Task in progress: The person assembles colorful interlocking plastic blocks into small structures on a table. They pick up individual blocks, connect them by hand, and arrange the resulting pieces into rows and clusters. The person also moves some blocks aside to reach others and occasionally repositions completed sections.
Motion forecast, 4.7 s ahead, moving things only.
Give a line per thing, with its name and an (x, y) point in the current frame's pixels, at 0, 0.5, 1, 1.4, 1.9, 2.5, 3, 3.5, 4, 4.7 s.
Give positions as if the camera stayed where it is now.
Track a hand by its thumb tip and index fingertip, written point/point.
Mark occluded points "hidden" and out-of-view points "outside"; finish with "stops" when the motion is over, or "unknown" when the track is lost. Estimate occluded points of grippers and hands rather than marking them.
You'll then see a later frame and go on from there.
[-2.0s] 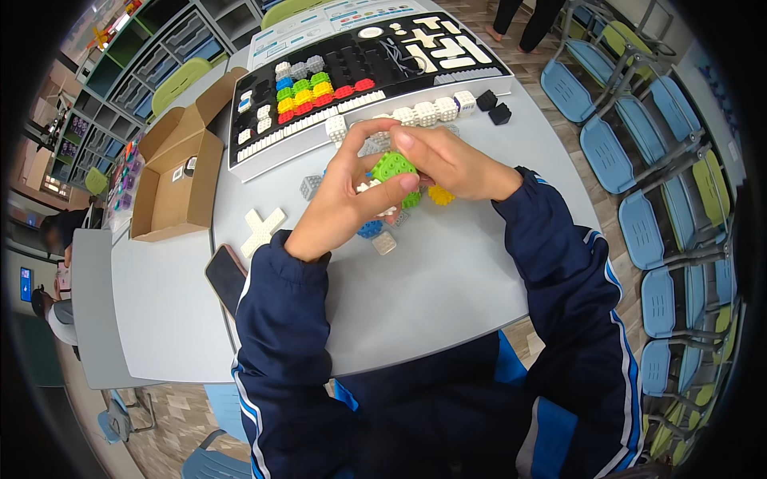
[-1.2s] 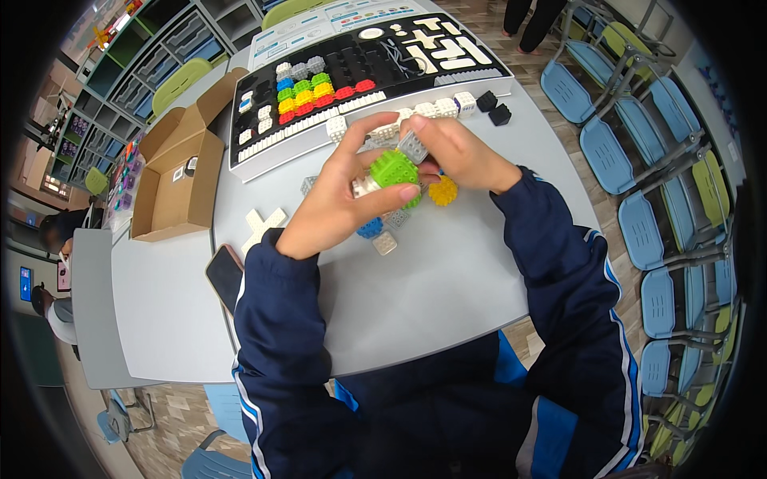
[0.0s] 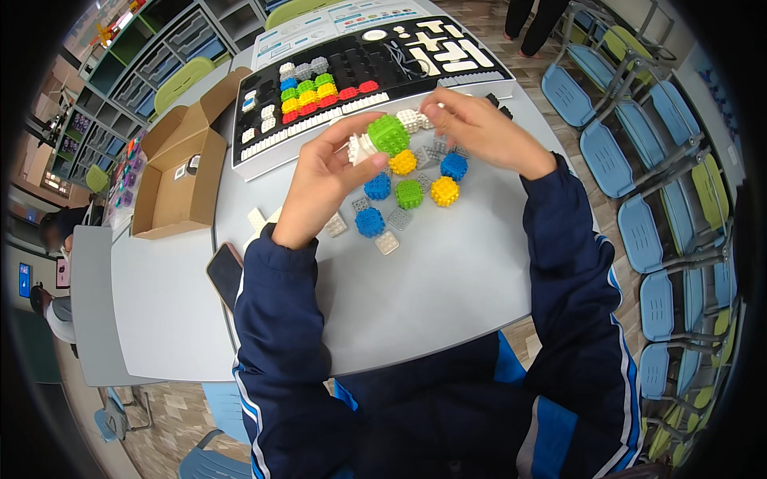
green studded ball block: (388, 134) (415, 142) (412, 154) (413, 153) (422, 138) (422, 217) stops
white studded wedge block: (358, 148) (385, 155) (391, 160) (391, 159) (384, 156) (359, 126) (363, 120) (393, 142) (388, 147) (385, 145)
white square connector plate: (368, 144) hidden hidden hidden hidden (369, 121) (375, 120) (401, 140) hidden hidden
left hand: (386, 159)/(385, 119) (406, 158)/(401, 134) (407, 163)/(400, 135) (407, 165)/(403, 134) (402, 162)/(401, 131) (379, 139)/(358, 111) (362, 124)/(361, 106) (399, 143)/(393, 137) (398, 141)/(389, 151) (393, 143)/(385, 140)
right hand: (424, 111)/(430, 119) (396, 127)/(404, 149) (401, 129)/(394, 148) (403, 127)/(391, 149) (420, 102)/(420, 145) (435, 239)/(412, 217) (397, 138)/(402, 135) (400, 126)/(410, 151) (400, 132)/(405, 164) (399, 131)/(403, 159)

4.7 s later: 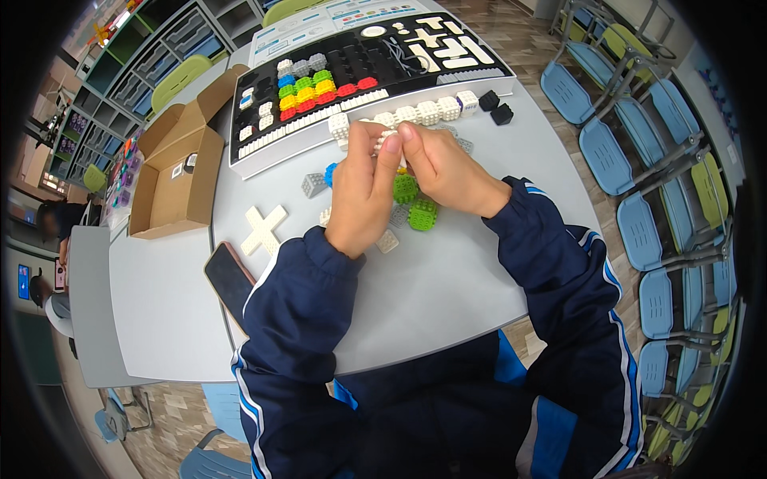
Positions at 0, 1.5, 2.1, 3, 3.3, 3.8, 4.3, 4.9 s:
white studded wedge block: (386, 143) (389, 144) (339, 128) (367, 252) (366, 253) (361, 258) stops
white square connector plate: hidden (406, 132) (427, 138) (418, 262) (423, 259) stops
left hand: (394, 140)/(385, 137) (374, 127)/(396, 136) (350, 132)/(345, 127) (371, 270)/(351, 246) (373, 272)/(345, 250) (379, 246)/(361, 220) (477, 406)/(471, 389) (489, 373)/(491, 367)
right hand: (400, 128)/(403, 156) (408, 109)/(410, 153) (423, 146)/(438, 139) (424, 254)/(405, 238) (441, 251)/(416, 230) (436, 223)/(401, 178) (425, 223)/(391, 192) (422, 222)/(396, 182)

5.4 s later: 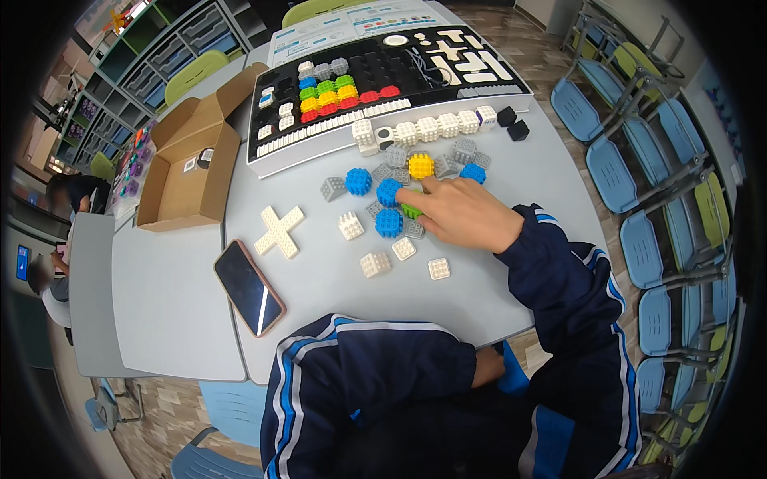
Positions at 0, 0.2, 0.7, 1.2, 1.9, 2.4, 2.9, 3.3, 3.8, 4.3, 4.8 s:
green studded ball block: hidden hidden hidden hidden hidden hidden (451, 151) (442, 154) (453, 154) (469, 145) (480, 144)
green studded ball block: (411, 206) (414, 213) (456, 120) (436, 158) (424, 165) (431, 159) (428, 158) (421, 161) (432, 162) (446, 146) (450, 144)
yellow studded ball block: (421, 166) (421, 166) (421, 166) (401, 186) (394, 195) stops
gray studded ball block: (463, 151) (463, 151) (463, 151) (451, 179) (449, 202) stops
gray studded wedge block: (445, 165) (445, 165) (445, 165) (428, 187) (422, 203) stops
left hand: (487, 374)/(485, 371) (481, 370)/(479, 368) (483, 372)/(480, 370) (482, 374)/(482, 370) (483, 373)/(480, 369) (477, 369)/(476, 366) (476, 367)/(476, 363) (477, 367)/(476, 364) (477, 368)/(477, 364) (484, 376)/(484, 374) (451, 168)/(438, 150)
right hand: (426, 217)/(407, 199) (430, 220)/(406, 200) (470, 134)/(454, 117) (450, 167)/(428, 151) (440, 167)/(416, 157) (447, 164)/(423, 152) (452, 157)/(440, 133) (442, 172)/(431, 143) (449, 169)/(431, 155) (473, 160)/(449, 133) (479, 153)/(467, 131)

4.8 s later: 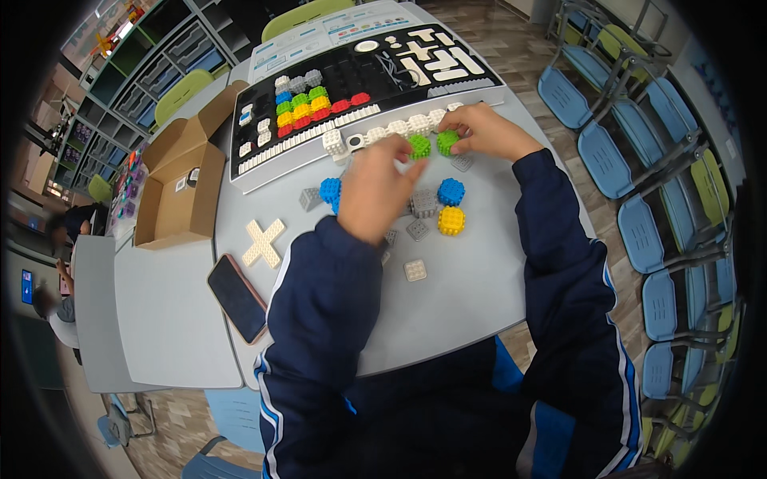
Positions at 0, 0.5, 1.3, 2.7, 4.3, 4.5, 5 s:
green studded ball block: (448, 143) (439, 146) (434, 147) (403, 155) stops
green studded ball block: (418, 146) (418, 151) (414, 152) (382, 158) stops
blue studded ball block: (331, 190) (331, 190) (331, 190) (331, 190) (324, 216) (324, 218) (331, 215)
blue studded ball block: (451, 192) (451, 192) (451, 192) (451, 192) (450, 196) (445, 187) (387, 233)
left hand: (421, 170)/(407, 153) (412, 162)/(408, 142) (408, 164)/(403, 142) (383, 170)/(365, 169) (339, 232)/(333, 206) (340, 238)/(339, 207) (343, 236)/(352, 201)
right hand: (454, 152)/(441, 130) (447, 154)/(431, 131) (441, 156)/(426, 133) (418, 158)/(403, 143) (451, 207)/(442, 190) (443, 205)/(435, 186) (383, 253)/(382, 223)

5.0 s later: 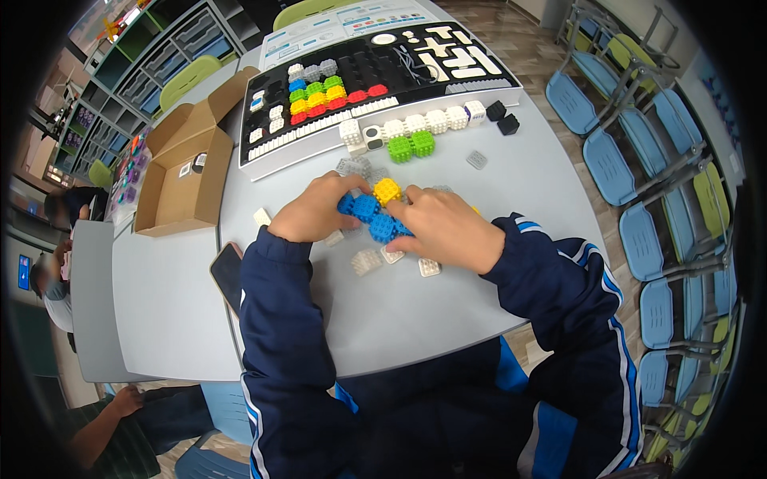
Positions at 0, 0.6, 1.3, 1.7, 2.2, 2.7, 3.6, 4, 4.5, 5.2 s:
blue studded ball block: (348, 205) (351, 205) (346, 176) (427, 135) (464, 129) hidden hidden hidden (450, 137) (450, 137)
blue studded ball block: (366, 208) (368, 211) (370, 176) (454, 131) (488, 125) (481, 139) (484, 136) (492, 137) (480, 132) (480, 132)
blue studded ball block: (383, 228) (374, 238) (400, 214) (469, 139) (508, 132) (508, 139) (508, 133) (500, 130) stops
blue studded ball block: (404, 226) (411, 219) (420, 210) (481, 144) (518, 145) (517, 155) (509, 143) (509, 138) (516, 121) (479, 158)
gray square connector plate: hidden hidden hidden hidden hidden hidden hidden (500, 143) (480, 152) (454, 165)
left hand: (355, 228)/(366, 193) (355, 227)/(366, 196) (363, 195)/(367, 157) (441, 154)/(433, 119) (477, 145)/(466, 119) (470, 157)/(462, 135) (464, 153)/(462, 130) (490, 159)/(476, 136) (470, 128)/(454, 117) (455, 177)/(446, 164)
right hand: (396, 246)/(397, 216) (380, 262)/(394, 222) (413, 231)/(413, 197) (458, 152)/(457, 139) (495, 152)/(500, 137) (496, 159)/(501, 136) (485, 136)/(491, 124) (485, 122)/(494, 122) (496, 106)/(501, 110) (487, 177)/(475, 151)

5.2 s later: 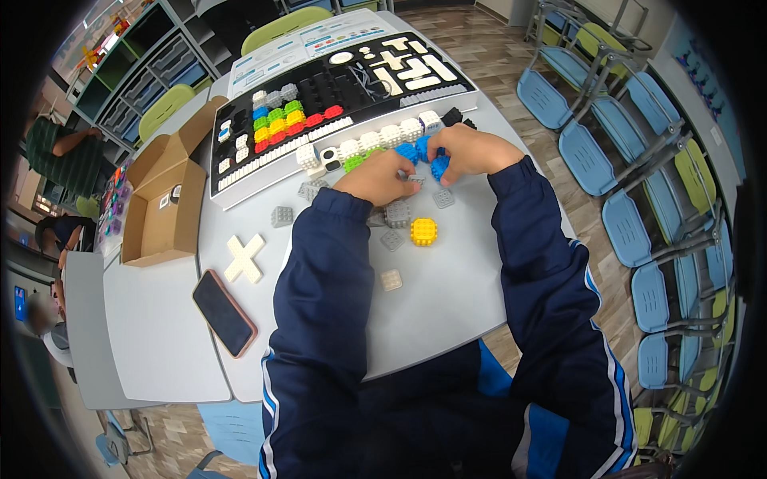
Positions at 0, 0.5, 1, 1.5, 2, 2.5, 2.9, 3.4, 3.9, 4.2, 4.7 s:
blue studded ball block: (440, 166) (437, 156) (443, 170) (443, 170) (443, 170) (443, 170) (460, 160) (458, 159) (461, 153) (456, 160) (456, 160)
yellow studded ball block: (348, 214) (348, 214) (348, 214) (351, 211) (376, 179) (390, 182) stops
yellow studded ball block: (423, 231) (423, 231) (421, 232) (408, 179) (400, 176) (410, 170) stops
gray studded ball block: (398, 214) (398, 214) (398, 214) (398, 214) (406, 204) (428, 185) (439, 169) (436, 161) stops
gray studded ball block: (313, 192) (313, 192) (313, 192) (313, 192) (313, 192) (313, 192) (313, 192) (313, 192) (314, 189) (317, 190) (359, 187)
gray square connector plate: (413, 177) (412, 159) (303, 178) hidden hidden hidden hidden hidden hidden hidden hidden
left hand: (416, 189)/(408, 177) (412, 170)/(406, 155) (293, 183)/(283, 174) (345, 228)/(353, 199) (379, 194)/(368, 167) (393, 196)/(380, 171) (400, 191)/(383, 168) (385, 186)/(368, 163) (317, 199)/(310, 173) (325, 199)/(310, 182) (359, 200)/(356, 176)
right hand: (449, 185)/(436, 160) (441, 172)/(433, 146) (430, 245)/(418, 214) (418, 188)/(415, 168) (415, 220)/(403, 194) (437, 198)/(428, 177) (453, 181)/(443, 159) (468, 170)/(453, 143) (455, 168)/(448, 144) (441, 174)/(435, 152) (446, 173)/(432, 153)

